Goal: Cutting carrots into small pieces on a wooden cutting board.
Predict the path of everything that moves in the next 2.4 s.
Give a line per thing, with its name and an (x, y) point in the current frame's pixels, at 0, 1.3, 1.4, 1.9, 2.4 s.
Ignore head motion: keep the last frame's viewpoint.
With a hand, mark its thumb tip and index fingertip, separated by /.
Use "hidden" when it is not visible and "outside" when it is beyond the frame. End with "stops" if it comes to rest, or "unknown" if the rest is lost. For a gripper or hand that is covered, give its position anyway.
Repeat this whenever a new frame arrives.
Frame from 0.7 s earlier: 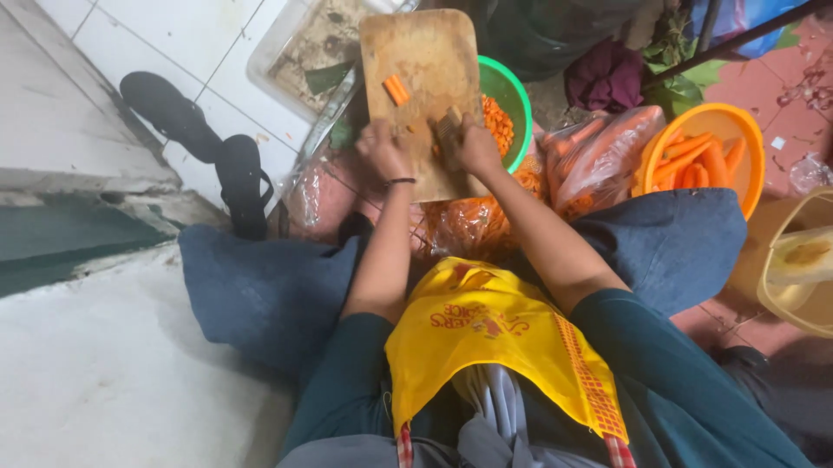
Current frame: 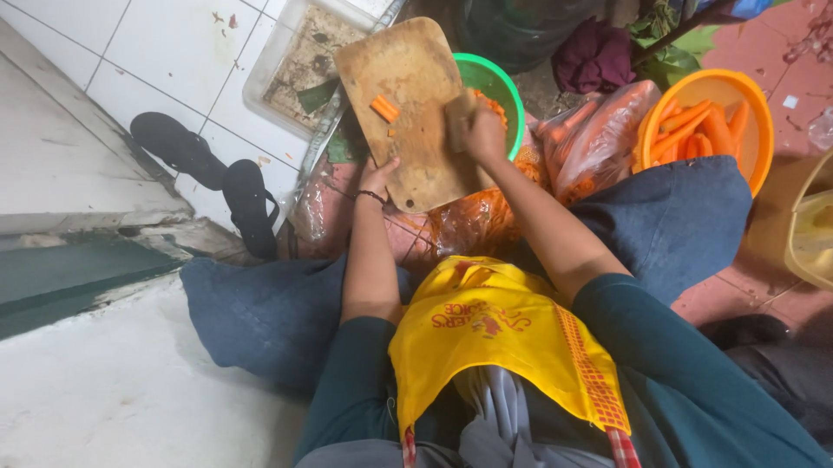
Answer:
wooden cutting board: (411, 114) (394, 145) stops
kitchen knife: (462, 120) (465, 160) (455, 158) (429, 149) (429, 161)
bunch of carrot sticks: (384, 109) (384, 149) (410, 164) (427, 172) hidden
left hand: (399, 158)/(388, 145) (385, 153)/(381, 145) (403, 153)/(403, 152) (420, 167)/(417, 164) (425, 168)/(425, 161)
right hand: (463, 119)/(474, 113) (471, 163)/(479, 150) (460, 164)/(469, 152) (432, 157)/(437, 148) (429, 168)/(435, 156)

